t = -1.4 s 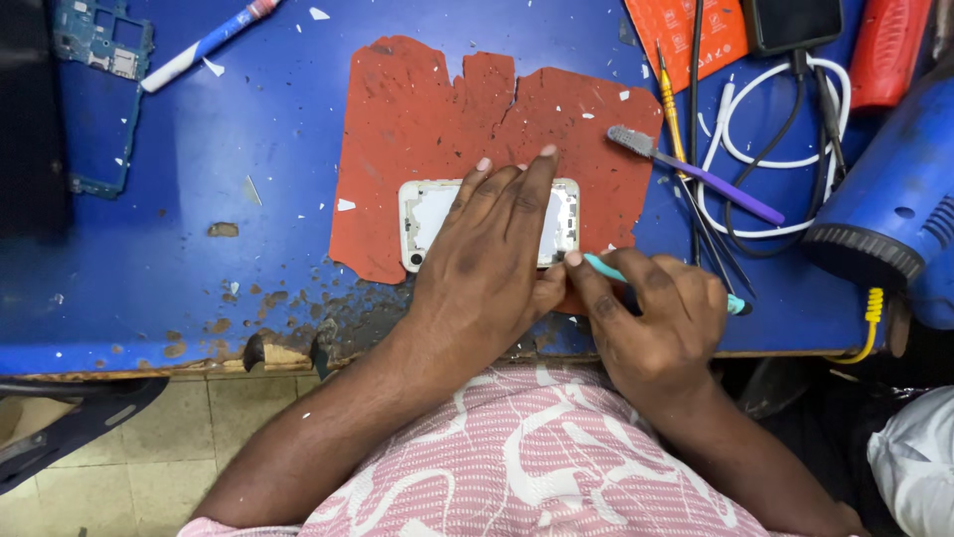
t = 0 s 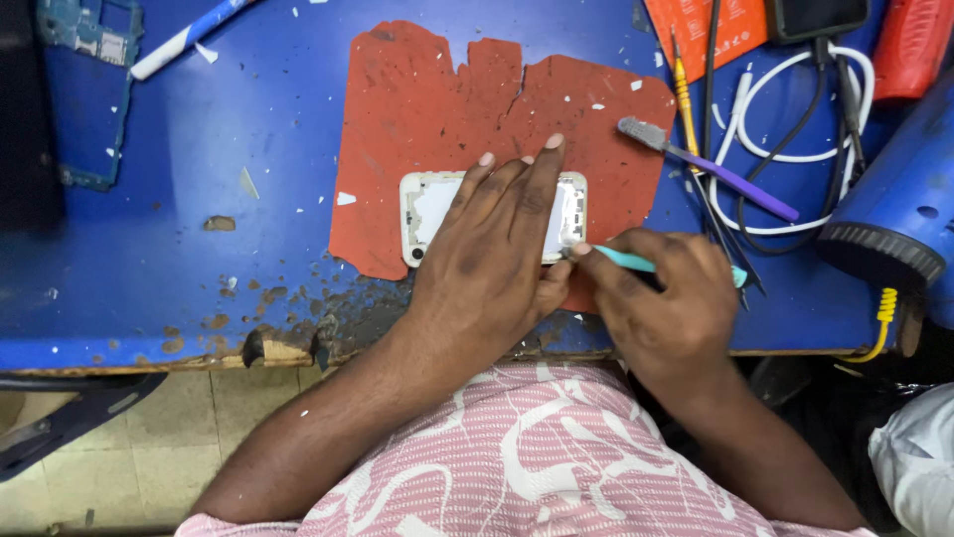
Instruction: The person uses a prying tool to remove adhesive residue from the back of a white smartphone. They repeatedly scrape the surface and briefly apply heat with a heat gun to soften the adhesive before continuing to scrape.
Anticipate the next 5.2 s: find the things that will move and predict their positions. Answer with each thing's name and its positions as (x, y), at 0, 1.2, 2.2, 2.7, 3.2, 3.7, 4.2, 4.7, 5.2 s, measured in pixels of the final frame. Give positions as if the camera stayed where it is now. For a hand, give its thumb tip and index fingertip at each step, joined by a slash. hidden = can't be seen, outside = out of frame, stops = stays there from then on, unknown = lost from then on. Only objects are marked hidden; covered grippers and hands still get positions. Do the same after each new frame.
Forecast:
white smartphone: (493, 219) (497, 239) (492, 237) (491, 236) (494, 234) stops
teal prying tool: (656, 265) (654, 271) (643, 286) (644, 292) (644, 292) (646, 293) (649, 285) stops
left hand: (563, 265)/(549, 140) (565, 291)/(569, 176) (564, 292)/(557, 165) (562, 292)/(556, 169) (568, 290)/(557, 165) (563, 294)/(563, 169) (566, 290)/(561, 161) stops
right hand: (597, 277)/(578, 246) (589, 301)/(573, 272) (575, 304)/(569, 274) (573, 304)/(566, 271) (574, 303)/(571, 271) (577, 299)/(573, 274) (578, 293)/(572, 264) stops

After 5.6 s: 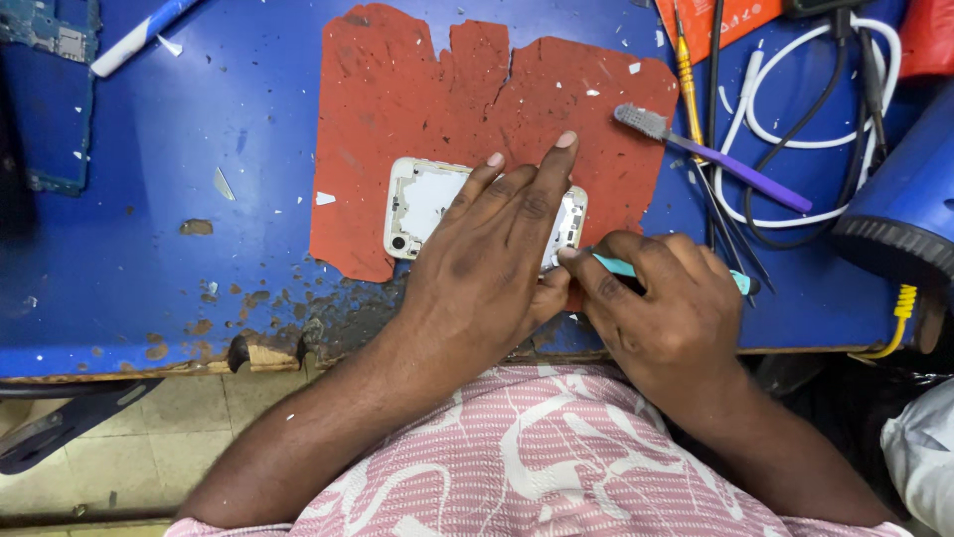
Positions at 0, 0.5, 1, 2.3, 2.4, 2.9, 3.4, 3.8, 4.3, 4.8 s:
teal prying tool: (653, 272) (656, 274) (657, 275) (657, 269) (657, 269) (664, 268) (667, 260) (666, 258) (670, 262) (684, 253)
left hand: (559, 277)/(558, 136) (568, 273)/(559, 133) (561, 271)/(559, 136) (567, 265)/(564, 140) (565, 262)/(564, 140) (571, 267)/(559, 133) (567, 260)/(564, 136) (567, 260)/(571, 139) (563, 258)/(561, 136) (549, 246)/(568, 144)
right hand: (578, 287)/(575, 256) (576, 281)/(572, 247) (573, 288)/(573, 250) (583, 283)/(576, 246) (579, 284)/(574, 247) (593, 268)/(581, 238) (597, 277)/(579, 249) (596, 283)/(579, 250) (591, 278)/(580, 246) (636, 256)/(622, 227)

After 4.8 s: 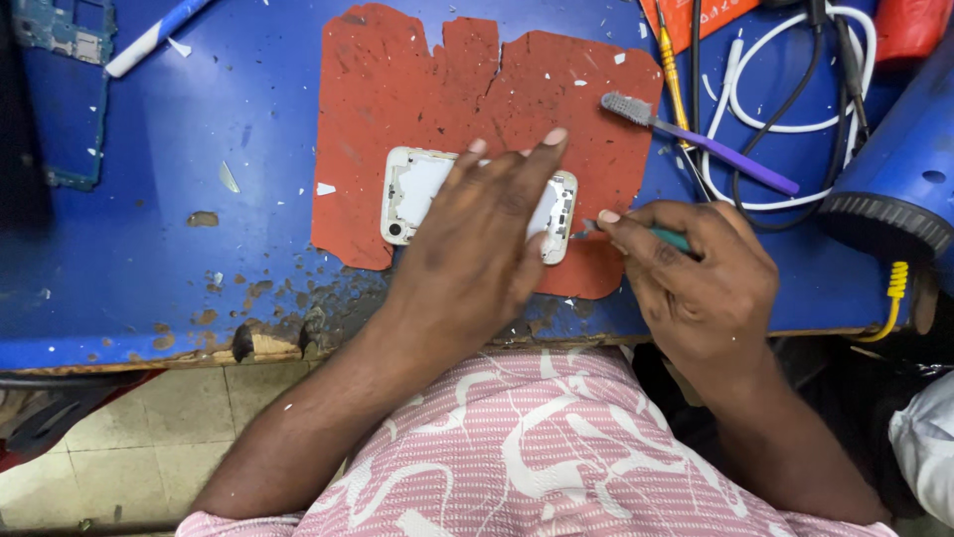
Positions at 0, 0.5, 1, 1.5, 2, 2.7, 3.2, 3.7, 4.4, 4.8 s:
white smartphone: (480, 206) (480, 207) (481, 209) (482, 208) (480, 210) (479, 212) (478, 208) (482, 225) stops
teal prying tool: (666, 239) (645, 256) (644, 260) (646, 265) (645, 266) (643, 263) (637, 266) (625, 276) stops
left hand: (536, 236)/(548, 132) (531, 274)/(516, 152) (527, 266)/(516, 157) (530, 266)/(508, 156) (530, 270)/(513, 162) (531, 271)/(516, 165) (529, 267)/(512, 156) (526, 271)/(486, 169) (516, 280)/(483, 182) (512, 280)/(485, 179)
right hand: (621, 245)/(606, 215) (579, 276)/(558, 236) (576, 268)/(557, 233) (571, 275)/(567, 252) (573, 277)/(561, 248) (578, 285)/(555, 251) (573, 276)/(554, 248) (572, 284)/(553, 248) (557, 290)/(544, 253) (559, 289)/(539, 249)

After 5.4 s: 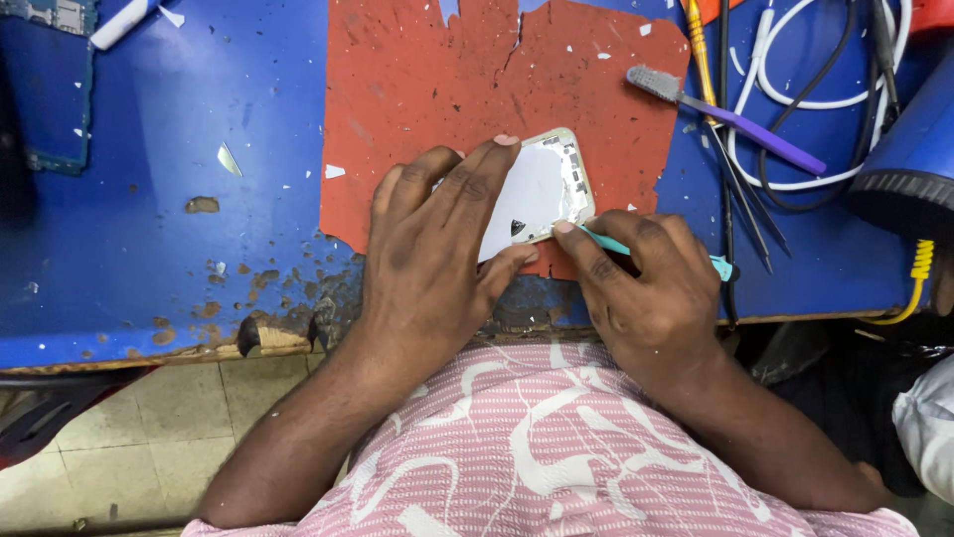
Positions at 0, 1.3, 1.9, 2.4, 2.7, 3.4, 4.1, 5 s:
teal prying tool: (641, 254) (645, 249) (646, 251) (677, 241) (665, 249) (649, 262) (651, 253) (653, 247)
left hand: (532, 252)/(505, 147) (534, 247)/(501, 127) (532, 247)/(499, 128) (529, 248)/(501, 129) (522, 255)/(493, 136) (523, 262)/(497, 153) stops
right hand: (582, 258)/(563, 223) (581, 248)/(566, 215) (577, 248)/(566, 213) (627, 236)/(611, 205) (618, 252)/(596, 221) (593, 273)/(568, 230) (594, 266)/(575, 228) (585, 257)/(567, 216)

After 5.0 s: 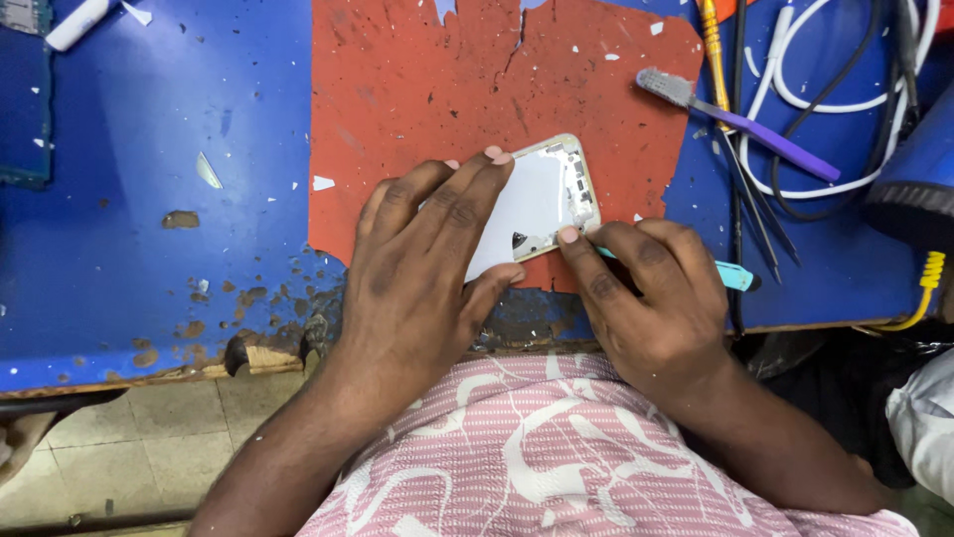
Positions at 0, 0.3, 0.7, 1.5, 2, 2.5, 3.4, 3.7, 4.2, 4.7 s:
teal prying tool: (656, 261) (656, 253) (683, 232) (713, 252) (723, 247) (745, 236) (694, 297) (668, 293) (633, 261) (621, 263)
left hand: (517, 276)/(497, 160) (519, 273)/(488, 149) (516, 272)/(519, 143) (194, 387)/(183, 383) (273, 314)/(313, 299) (280, 369)/(280, 359) (344, 364)/(348, 347) (362, 413)/(369, 406) (490, 282)/(465, 184) (534, 260)/(514, 137)
right hand: (584, 269)/(567, 230) (599, 243)/(589, 224) (666, 236)/(672, 199) (705, 247)/(690, 219) (695, 238)/(712, 196) (720, 229)/(724, 191) (670, 291)/(671, 262) (668, 288)/(635, 250) (593, 272)/(558, 235) (567, 279)/(552, 237)

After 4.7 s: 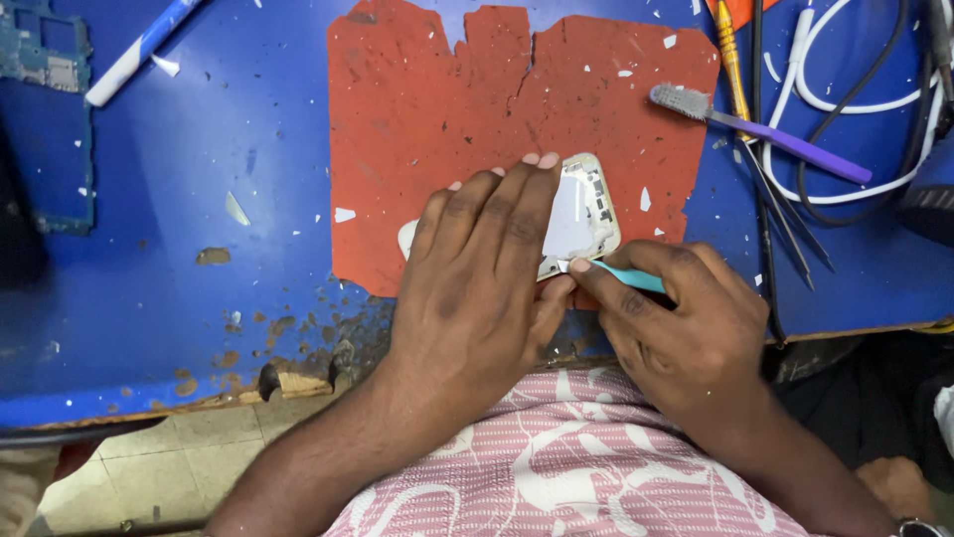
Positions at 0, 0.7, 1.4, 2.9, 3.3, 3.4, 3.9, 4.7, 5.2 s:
teal prying tool: (654, 283) (652, 295) (655, 298) (659, 291) (661, 290) (668, 281) (655, 287) (679, 270) (676, 266)
left hand: (564, 283)/(541, 167) (556, 275)/(535, 156) (564, 266)/(522, 142) (560, 266)/(528, 144) (565, 266)/(527, 143) (562, 267)/(525, 145) (559, 272)/(531, 149) (576, 268)/(551, 143) (566, 267)/(550, 150)
right hand: (599, 299)/(582, 260) (590, 304)/(574, 259) (582, 287)/(574, 257) (586, 288)/(576, 255) (590, 285)/(578, 261) (611, 280)/(590, 253) (599, 304)/(576, 259) (602, 284)/(595, 255) (589, 285)/(585, 253)

